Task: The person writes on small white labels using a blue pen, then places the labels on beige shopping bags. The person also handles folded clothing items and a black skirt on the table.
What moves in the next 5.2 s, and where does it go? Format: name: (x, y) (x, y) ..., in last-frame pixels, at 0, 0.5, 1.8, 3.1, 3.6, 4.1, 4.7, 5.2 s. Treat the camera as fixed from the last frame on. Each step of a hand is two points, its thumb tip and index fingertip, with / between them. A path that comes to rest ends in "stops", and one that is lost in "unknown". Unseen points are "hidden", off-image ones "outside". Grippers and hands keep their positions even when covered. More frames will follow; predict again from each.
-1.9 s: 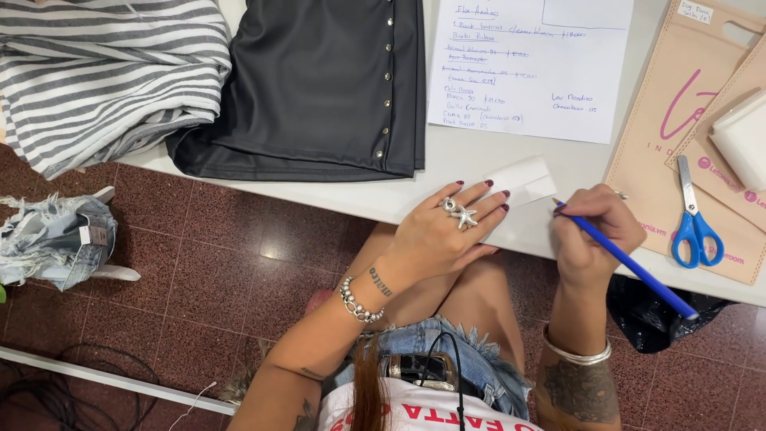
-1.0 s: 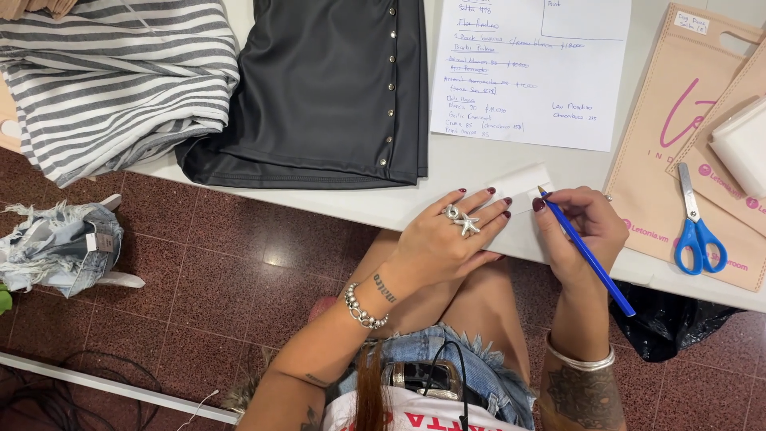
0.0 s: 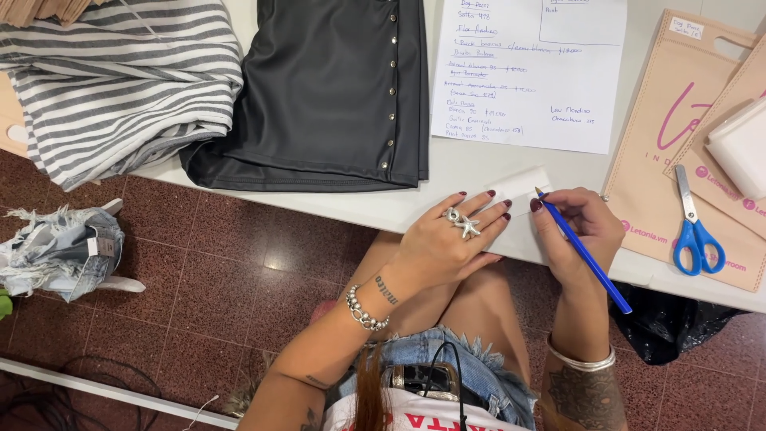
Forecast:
blue ballpoint pen: (583, 250) (581, 249) (566, 251) (565, 246) stops
right hand: (537, 205)/(547, 201) (536, 203)/(546, 201) (519, 212)/(524, 203) stops

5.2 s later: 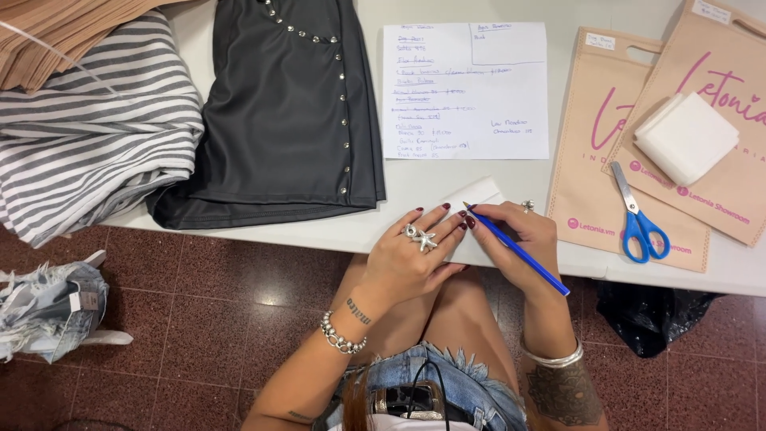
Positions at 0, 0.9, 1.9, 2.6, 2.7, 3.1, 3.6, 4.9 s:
blue ballpoint pen: (516, 248) (521, 242) (515, 245) (525, 244) (525, 244) (524, 234) (531, 205) (530, 312)
small folded white label sheet: (475, 200) (476, 201) (474, 200) (473, 200) (473, 201) (478, 199) (484, 196) (484, 260)
left hand: (467, 263)/(463, 230) (463, 264)/(460, 232) (463, 264)/(462, 230) (462, 265)/(460, 231) (461, 265)/(459, 231) (461, 263)/(459, 228) (462, 261)/(456, 226) (477, 267)/(481, 270)
right hand: (471, 222)/(472, 213) (468, 220)/(470, 215) (467, 221)/(471, 213) (472, 220)/(473, 214) (473, 218)/(474, 213) (468, 216)/(476, 208) (474, 194)/(475, 196) (521, 278)/(514, 273)

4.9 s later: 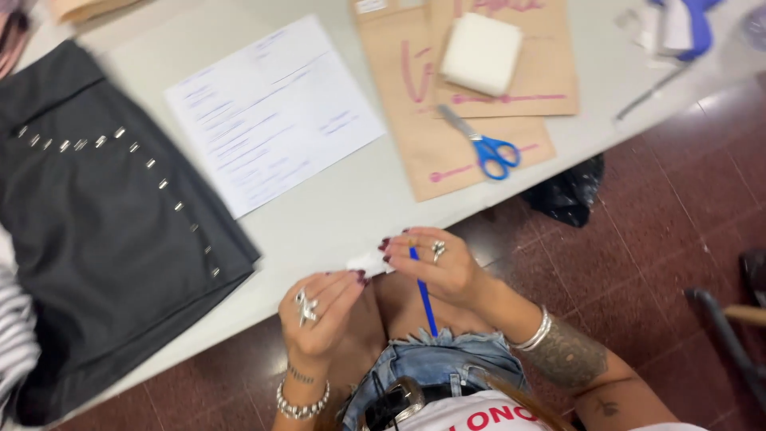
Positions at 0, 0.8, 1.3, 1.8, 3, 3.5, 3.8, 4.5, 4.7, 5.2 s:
blue ballpoint pen: (424, 291) (623, 110) (734, 7) hidden (658, 55) (749, 38) outside (718, 52) (705, 56) (647, 123)
small folded white label sheet: (371, 263) (596, 66) stops
blue and white tagging gun: (687, 22) (687, 22) outside hidden outside stops
glossy white label backing sheet: (652, 36) (652, 36) (652, 36) (652, 36) (652, 36) outside (706, 2) outside (674, 2) (669, 7)
left hand: (354, 284)/(360, 285) (384, 238)/(376, 231) (381, 230)/(377, 221) (378, 231)/(374, 222) (380, 229)/(380, 220) stops
right hand: (401, 266)/(395, 264) (614, 86)/(657, 57) (699, 7)/outside unknown

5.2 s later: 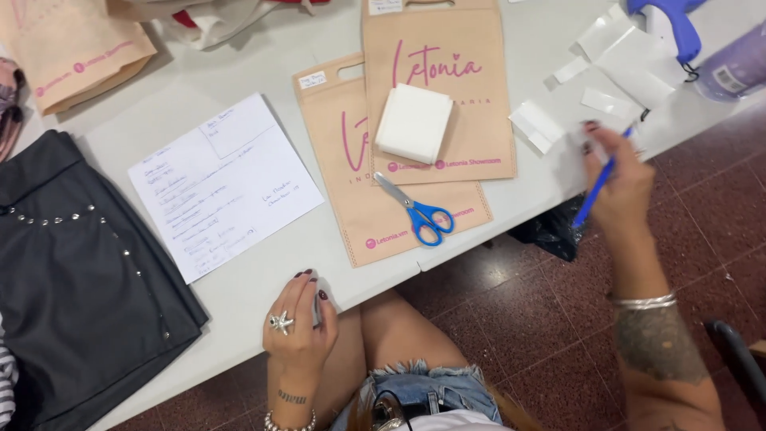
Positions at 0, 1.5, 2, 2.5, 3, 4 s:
blue ballpoint pen: (601, 180) (609, 216) (460, 314) (326, 362) (315, 344) (320, 342)
small folded white label sheet: (537, 126) (549, 166) (388, 291) (259, 349) (251, 363) (242, 349)
left hand: (314, 292)/(315, 284) (315, 292)/(314, 284) (318, 314)/(313, 296) (266, 362)/(264, 332) (250, 385)/(249, 365) (258, 356)/(256, 341)
right hand: (590, 149)/(590, 136) (569, 180)/(578, 183) (422, 291)/(428, 294) (290, 362)/(288, 341) (284, 346)/(276, 319) (287, 336)/(288, 312)

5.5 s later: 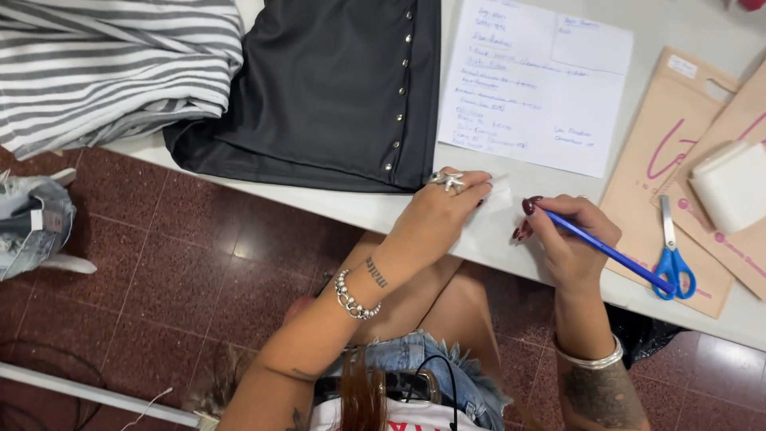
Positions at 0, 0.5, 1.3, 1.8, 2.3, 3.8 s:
blue ballpoint pen: (602, 248) (585, 240) (576, 234) (576, 235) (577, 234) (585, 233)
right hand: (530, 207)/(538, 204) (521, 207)/(527, 216) (514, 204)/(516, 215) (516, 204)/(518, 214) (519, 200)/(519, 213) (524, 197)/(526, 211)

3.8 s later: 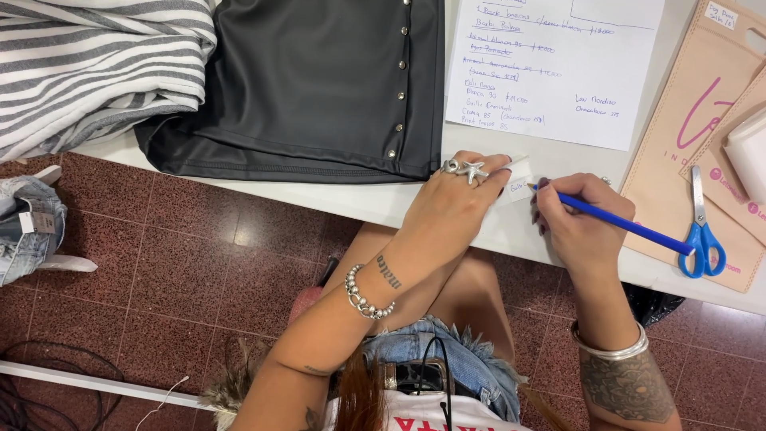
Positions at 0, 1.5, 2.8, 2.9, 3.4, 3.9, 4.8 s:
left hand: (476, 190)/(501, 177) (478, 189)/(502, 177) (494, 184)/(506, 179) stops
right hand: (541, 180)/(544, 195) (550, 192)/(551, 206) (531, 196)/(535, 200) (530, 196)/(535, 201) (534, 194)/(536, 203) (537, 194)/(536, 202) (541, 193)/(536, 202)

